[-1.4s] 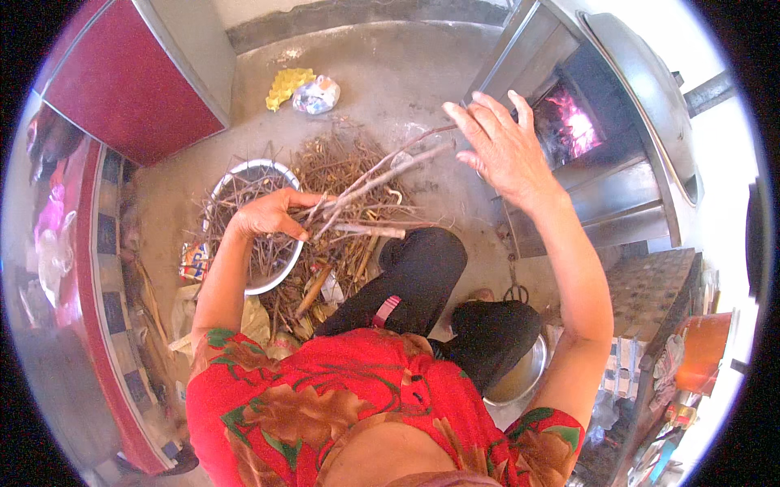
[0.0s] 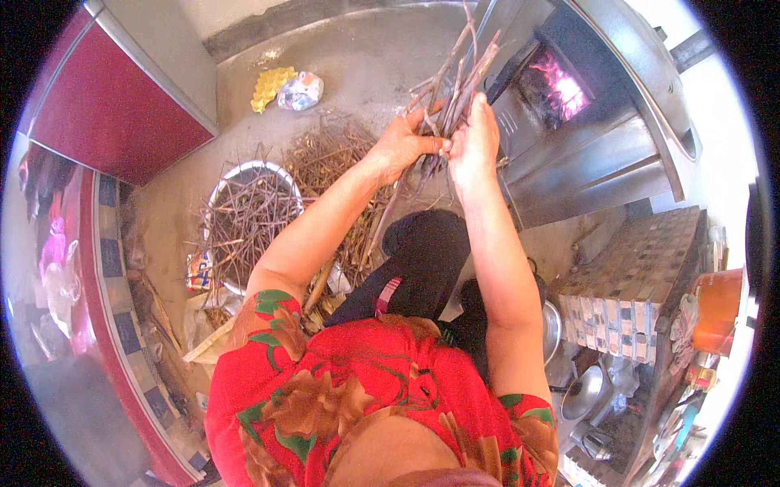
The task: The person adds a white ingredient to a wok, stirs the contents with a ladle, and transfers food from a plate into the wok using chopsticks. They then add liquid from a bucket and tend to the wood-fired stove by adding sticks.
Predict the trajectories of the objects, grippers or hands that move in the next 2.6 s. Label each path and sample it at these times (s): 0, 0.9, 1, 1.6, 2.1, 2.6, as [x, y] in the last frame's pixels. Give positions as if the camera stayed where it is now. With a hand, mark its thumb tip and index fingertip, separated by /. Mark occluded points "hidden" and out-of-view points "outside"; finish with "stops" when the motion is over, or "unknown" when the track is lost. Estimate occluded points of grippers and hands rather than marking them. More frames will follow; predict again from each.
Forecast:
bundle of dry sticks: [448, 112] [491, 144] [495, 152] [496, 121] [507, 116] [544, 96]
left hand: [449, 147]/[444, 108] [456, 199]/[459, 151] [461, 201]/[463, 163] [460, 163]/[454, 146] [469, 147]/[467, 135] [523, 118]/[522, 100]
right hand: [478, 96]/[461, 91] [489, 151]/[493, 140] [496, 156]/[498, 145] [548, 195]/[535, 188] [514, 310]/[542, 284] [519, 318]/[546, 293]

